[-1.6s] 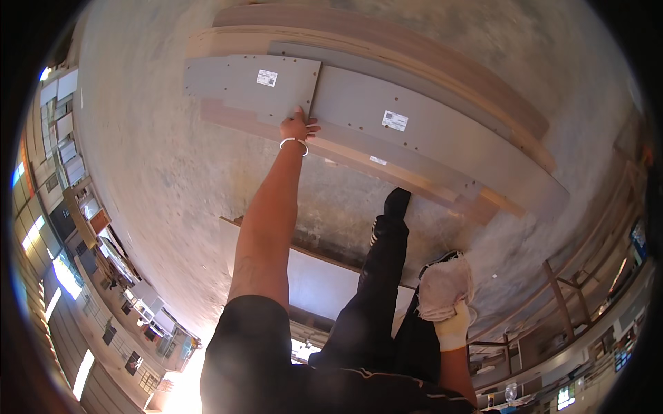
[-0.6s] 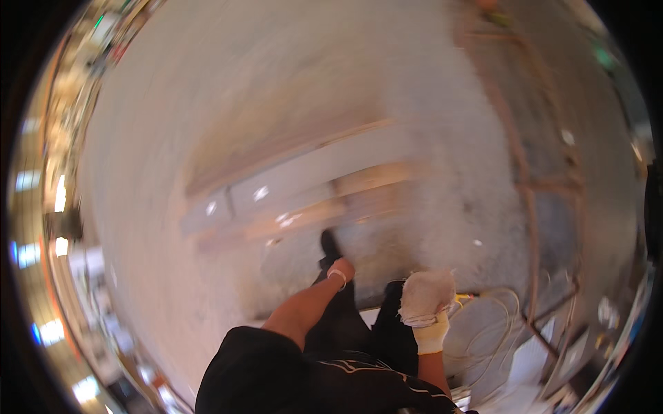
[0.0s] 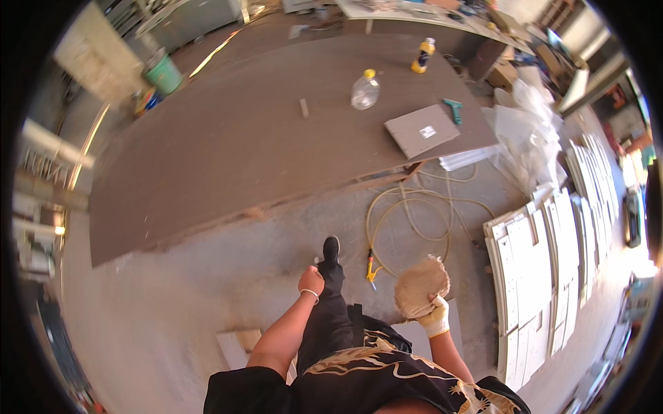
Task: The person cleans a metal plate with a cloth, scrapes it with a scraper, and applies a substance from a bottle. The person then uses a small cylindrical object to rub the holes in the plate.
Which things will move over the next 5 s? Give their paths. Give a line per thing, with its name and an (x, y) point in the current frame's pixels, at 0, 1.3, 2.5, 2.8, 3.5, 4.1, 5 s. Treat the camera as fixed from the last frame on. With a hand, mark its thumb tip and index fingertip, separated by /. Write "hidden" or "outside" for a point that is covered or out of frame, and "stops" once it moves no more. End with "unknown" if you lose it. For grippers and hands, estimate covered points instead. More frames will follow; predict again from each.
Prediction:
beige cleaning cloth: (422, 287) (452, 132) (452, 128) (449, 126) (464, 117) (445, 95) (410, 108)
gray labeled rectangular plate: (422, 130) (429, 121) (435, 113) (440, 114) (442, 106) (443, 103) (445, 109)
left hand: (318, 271)/(315, 269) (414, 147)/(413, 128) (419, 138)/(418, 120) (419, 134)/(416, 117) (425, 132)/(423, 113) (432, 127)/(430, 111) (456, 136)/(449, 122)
right hand: (430, 294)/(421, 280) (446, 132)/(449, 125) (447, 138)/(451, 129) (444, 132)/(445, 124) (458, 124)/(460, 117) (447, 107)/(444, 96) (423, 118)/(410, 111)

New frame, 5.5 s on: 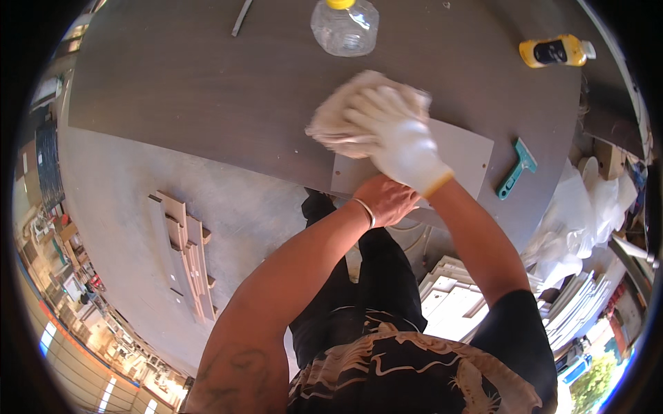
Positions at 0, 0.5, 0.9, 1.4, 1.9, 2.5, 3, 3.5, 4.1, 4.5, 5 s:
beige cleaning cloth: (365, 114) (342, 162) (341, 138) (463, 169) (457, 202) (407, 197) (359, 184) (332, 154) (367, 186) (398, 278) (317, 251)
left hand: (413, 205)/(427, 181) (415, 205)/(434, 184) (409, 202)/(427, 174) (404, 203)/(425, 169) (414, 165)/(446, 156) (416, 153)/(450, 149) (418, 155)/(453, 147) (414, 156)/(452, 141) (411, 155)/(451, 141) (419, 133)/(457, 127) (385, 197)/(415, 183)
right hand: (376, 139)/(363, 114) (342, 177)/(330, 167) (340, 170)/(324, 156) (452, 193)/(462, 174) (441, 217)/(454, 200) (361, 193)/(383, 180) (336, 195)/(359, 178) (308, 158)/(329, 129) (352, 213)/(360, 190) (390, 294)/(397, 277) (328, 274)/(323, 248)

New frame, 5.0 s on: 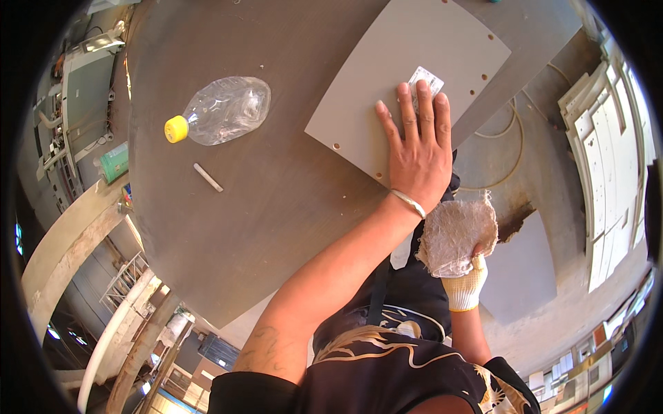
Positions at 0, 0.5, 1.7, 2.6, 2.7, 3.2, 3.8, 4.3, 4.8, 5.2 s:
beige cleaning cloth: (458, 235) (464, 230) (453, 76) (385, 18) (359, 56) (464, 65) (468, 62) (407, 14) (326, 115) (318, 141)
gray labeled rectangular plate: (406, 85) (336, 40) (382, 87) (395, 97) (394, 96) (381, 97) (393, 102) (397, 105) (417, 93) (414, 88)
left hand: (440, 137)/(437, 95) (297, 168)/(281, 104) (394, 145)/(370, 99) (408, 173)/(389, 110) (406, 175)/(387, 113) (401, 179)/(379, 115) (406, 181)/(391, 118) (433, 146)/(440, 106) (444, 137)/(445, 104) (442, 137)/(444, 104)
right hand: (483, 245)/(463, 225) (486, 246)/(469, 222) (443, 112)/(439, 69) (366, 44)/(359, 22) (364, 41)/(359, 18) (454, 95)/(452, 60) (451, 74)/(442, 41) (408, 48)/(384, 20) (348, 142)/(319, 139) (349, 160)/(324, 163)

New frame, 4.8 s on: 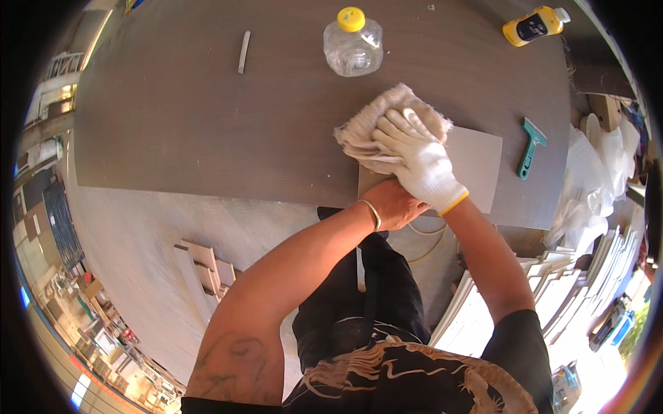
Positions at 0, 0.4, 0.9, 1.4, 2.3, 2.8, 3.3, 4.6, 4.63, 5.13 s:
beige cleaning cloth: (391, 128) (362, 132) (399, 121) (491, 179) (362, 188) (350, 194) (388, 196) (466, 207) (477, 208) (471, 192)
gray labeled rectangular plate: (431, 170) (432, 166) (428, 165) (426, 167) (434, 165) (432, 171) (426, 171) (421, 165) (422, 165) (421, 159)
left hand: (419, 206)/(437, 191) (417, 204)/(436, 190) (412, 208)/(438, 191) (428, 201)/(450, 177) (431, 150)/(434, 113) (428, 148)/(428, 117) (421, 144)/(409, 117) (420, 137)/(409, 114) (419, 136)/(409, 114) (415, 133)/(405, 113)
right hand: (382, 154)/(368, 133) (366, 163)/(348, 147) (407, 153)/(394, 131) (474, 198)/(480, 178) (344, 207)/(347, 174) (329, 218)/(334, 188) (367, 210)/(376, 190) (440, 214)/(457, 197) (462, 214)/(479, 198) (450, 208)/(465, 191)

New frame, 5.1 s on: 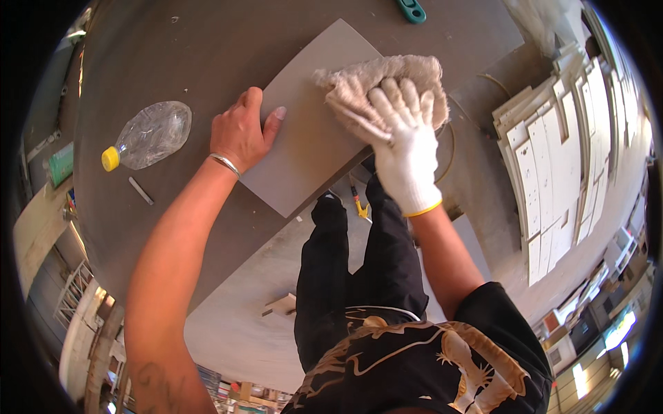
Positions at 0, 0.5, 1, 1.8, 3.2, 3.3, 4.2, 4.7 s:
beige cleaning cloth: (385, 96) (454, 170) (329, 222) (289, 294) (285, 309) (297, 304) (319, 293) (321, 289)
gray labeled rectangular plate: (313, 119) (318, 113) (296, 150) (262, 357) (321, 390) (323, 381) (326, 353) (337, 350)
left hand: (281, 109)/(256, 105) (281, 113)/(250, 119) (284, 234)/(271, 208) (279, 385)/(272, 379) (348, 346)/(350, 345) (348, 343)/(349, 344) (328, 326)/(327, 331) (339, 331)/(337, 337)
right hand: (382, 133)/(377, 103) (479, 191)/(466, 171) (371, 260)/(339, 232) (288, 294)/(282, 283) (285, 310)/(288, 308) (295, 306)/(298, 303) (317, 298)/(320, 290) (321, 294)/(325, 286)

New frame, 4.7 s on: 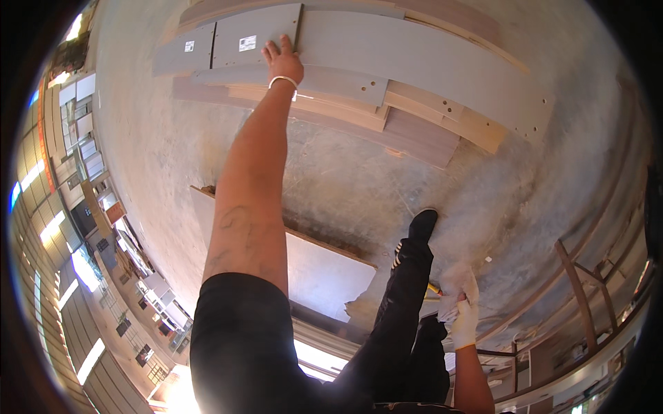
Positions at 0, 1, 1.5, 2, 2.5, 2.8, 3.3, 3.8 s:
beige cleaning cloth: (459, 292) (462, 367) (424, 385) (416, 378) (421, 352) (428, 358) (441, 369) (439, 380)
gray labeled rectangular plate: (256, 36) outside hidden hidden hidden hidden hidden hidden
smaller gray plate with large holes: (469, 406) (469, 406) (469, 406) (459, 405) (434, 399) (455, 400) (499, 399) (495, 400)
left hand: (294, 54)/(282, 34) (456, 319)/(464, 315) (472, 402)/(479, 406) (446, 404)/(462, 406) outside outside (489, 397)/(492, 402) (489, 397)/(502, 394)
right hand: (458, 296)/(453, 293) (460, 401)/(470, 381) (420, 410)/(431, 396) (416, 402)/(423, 386) (410, 380)/(418, 371) (421, 389)/(428, 371) (443, 397)/(450, 378) (444, 406)/(452, 384)

